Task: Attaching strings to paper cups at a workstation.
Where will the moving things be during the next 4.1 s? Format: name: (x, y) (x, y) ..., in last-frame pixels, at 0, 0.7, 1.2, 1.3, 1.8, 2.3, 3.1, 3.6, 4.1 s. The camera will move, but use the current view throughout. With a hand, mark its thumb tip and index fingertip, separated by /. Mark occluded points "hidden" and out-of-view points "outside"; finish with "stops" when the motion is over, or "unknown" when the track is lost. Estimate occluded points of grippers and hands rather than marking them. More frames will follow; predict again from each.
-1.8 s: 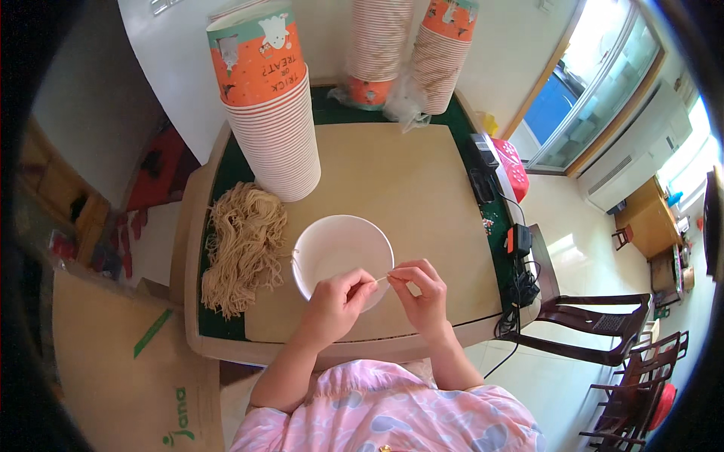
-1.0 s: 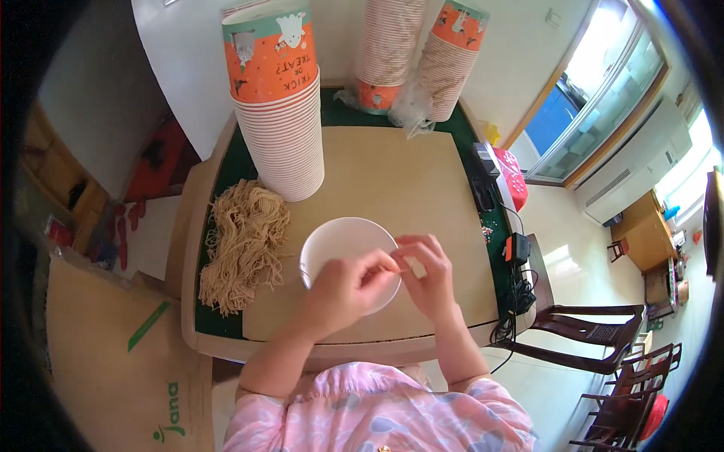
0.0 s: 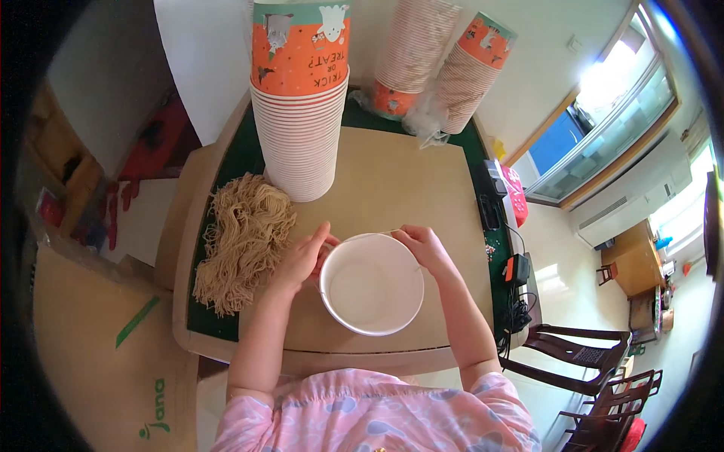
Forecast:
orange Halloween paper cup: (371, 282) (402, 239) (436, 162) stops
orange Halloween paper cup: (300, 47) (300, 47) (300, 47) (300, 47) (300, 47) (300, 47) outside (400, 260) (359, 283)
left hand: (323, 224)/(337, 246) (361, 244)/(362, 216) (326, 226)/(326, 216) (313, 213)/(312, 204) (249, 102)/(242, 93) (248, 87)/(250, 88) (231, 33)/(244, 32) (313, 302)/(313, 300) (314, 319)/(312, 316)
right hand: (394, 233)/(393, 244) (437, 202)/(433, 193) (437, 171)/(436, 164) (434, 173)/(434, 164) (373, 75)/(371, 74) (352, 67)/(355, 77) outside (468, 290)/(468, 276) (403, 331)/(401, 323)

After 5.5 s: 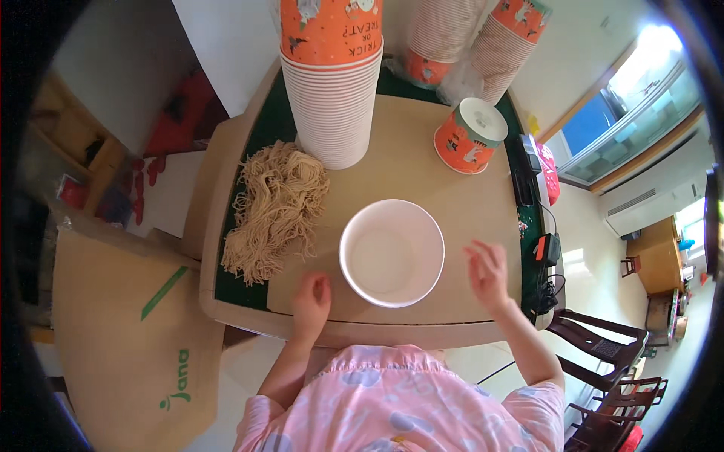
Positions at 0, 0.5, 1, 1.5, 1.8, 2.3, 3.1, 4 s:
orange Halloween paper cup: (391, 253) (391, 253) (391, 253) (391, 253) (391, 253) (391, 253) (391, 253) (378, 234)
piece of beige string: hidden hidden (337, 306) (367, 314) (393, 327) (375, 324) (371, 311) (386, 308)
left hand: (330, 283)/(326, 278) (328, 304)/(323, 300) (363, 337)/(360, 331) (380, 357)/(379, 352) (382, 364)/(384, 358) (380, 335)/(385, 332) (385, 334)/(387, 331) (363, 244)/(364, 237)
right hand: (475, 264)/(469, 252) (417, 325)/(411, 322) (373, 316)/(366, 326) (370, 316)/(363, 323) (405, 307)/(392, 308) (388, 343)/(383, 337) (391, 338)/(389, 327) (409, 287)/(412, 284)

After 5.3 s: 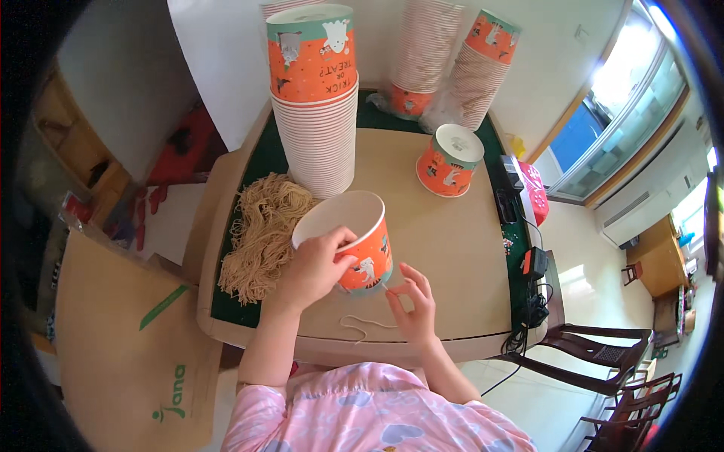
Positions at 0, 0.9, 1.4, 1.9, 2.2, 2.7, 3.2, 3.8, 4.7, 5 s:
orange Halloween paper cup: (348, 241) (358, 232) (382, 208) (357, 232) (343, 247) (351, 241) (356, 240) (360, 239) (358, 237) (353, 246)
piece of beige string: (364, 321) (353, 304) (368, 294) (379, 293) (368, 295) (402, 279) (408, 290) (428, 278) (411, 277) (388, 275)
left hand: (355, 259)/(354, 244) (376, 257)/(374, 250) (401, 240)/(404, 234) (384, 266)/(386, 262) (369, 280)/(370, 271) (379, 277)/(380, 269) (373, 285)/(377, 264) (370, 269)/(373, 259) (377, 264)/(376, 262) (379, 267)/(377, 264)
right hand: (391, 294)/(394, 291) (396, 265)/(397, 261) (404, 264)/(405, 260) (403, 278)/(404, 280) (392, 273)/(394, 270) (454, 266)/(454, 257) (415, 272)/(417, 270) (391, 280)/(397, 279) (396, 276)/(394, 268) (389, 274)/(391, 257)

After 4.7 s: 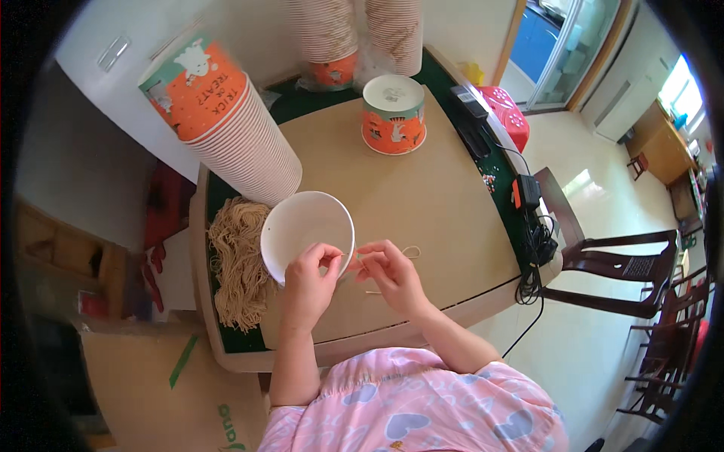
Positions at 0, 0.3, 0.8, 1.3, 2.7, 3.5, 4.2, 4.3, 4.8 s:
orange Halloween paper cup: (307, 238) (286, 261) stops
piece of beige string: (379, 258) (354, 265) (360, 285) (359, 284) (338, 303) (329, 296) (368, 276) stops
left hand: (338, 257)/(336, 256) (342, 259)/(340, 256) (349, 259)/(335, 229) (363, 252)/(363, 240) (348, 238)/(349, 247) (362, 254)/(364, 259) (363, 284)/(363, 281) stops
right hand: (363, 262)/(359, 254) (355, 263)/(349, 245) (358, 257)/(347, 235) (363, 250)/(359, 232) (360, 253)/(361, 248) (361, 269)/(362, 265) (374, 262)/(371, 264) (373, 263)/(372, 264) (369, 272)/(364, 270)

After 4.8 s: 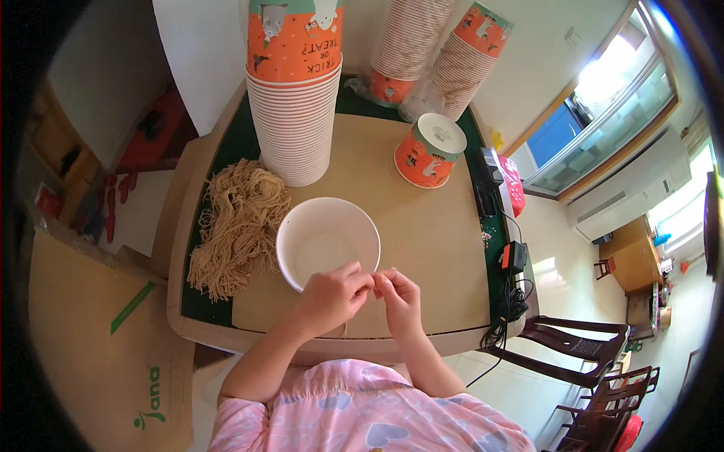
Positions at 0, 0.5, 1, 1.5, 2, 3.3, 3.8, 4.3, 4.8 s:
piece of beige string: (372, 285) (363, 284) (361, 280) (361, 278) (351, 279) stops
left hand: (366, 292)/(368, 287) (363, 282)/(362, 277) (360, 275)/(358, 270) (359, 274)/(355, 270) (347, 270)/(343, 266) (354, 277)/(354, 259) (346, 278)/(346, 271) (343, 274)/(341, 262) (345, 274)/(344, 268)
right hand: (375, 282)/(370, 278) (371, 281)/(369, 274) (371, 275)/(366, 273) (368, 272)/(366, 268) (356, 276)/(356, 266) (359, 278)/(364, 265) (357, 278)/(363, 271) (350, 279)/(354, 272) (352, 276)/(355, 271)

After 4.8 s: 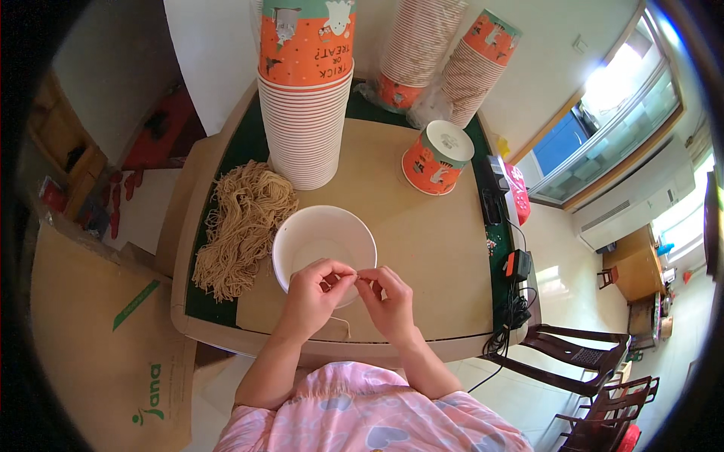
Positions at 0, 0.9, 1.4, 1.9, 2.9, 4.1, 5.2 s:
orange Halloween paper cup: (325, 253) (325, 253) (325, 253) (325, 253) (349, 255) (353, 265) (362, 252)
piece of beige string: (352, 285) (353, 283) (367, 278) (376, 282) (349, 251) (298, 216) (333, 290)
left hand: (351, 278)/(351, 272) (351, 268)/(348, 270) (363, 271)/(359, 271) (372, 281)/(369, 286) (308, 262)/(316, 253) (228, 224)/(220, 205) (310, 290)/(315, 264)
right hand: (358, 281)/(362, 276) (366, 279)/(365, 279) (371, 277)/(372, 270) (379, 286)/(382, 282) (404, 243)/(401, 238) (400, 289)/(397, 285) (373, 319)/(368, 309)

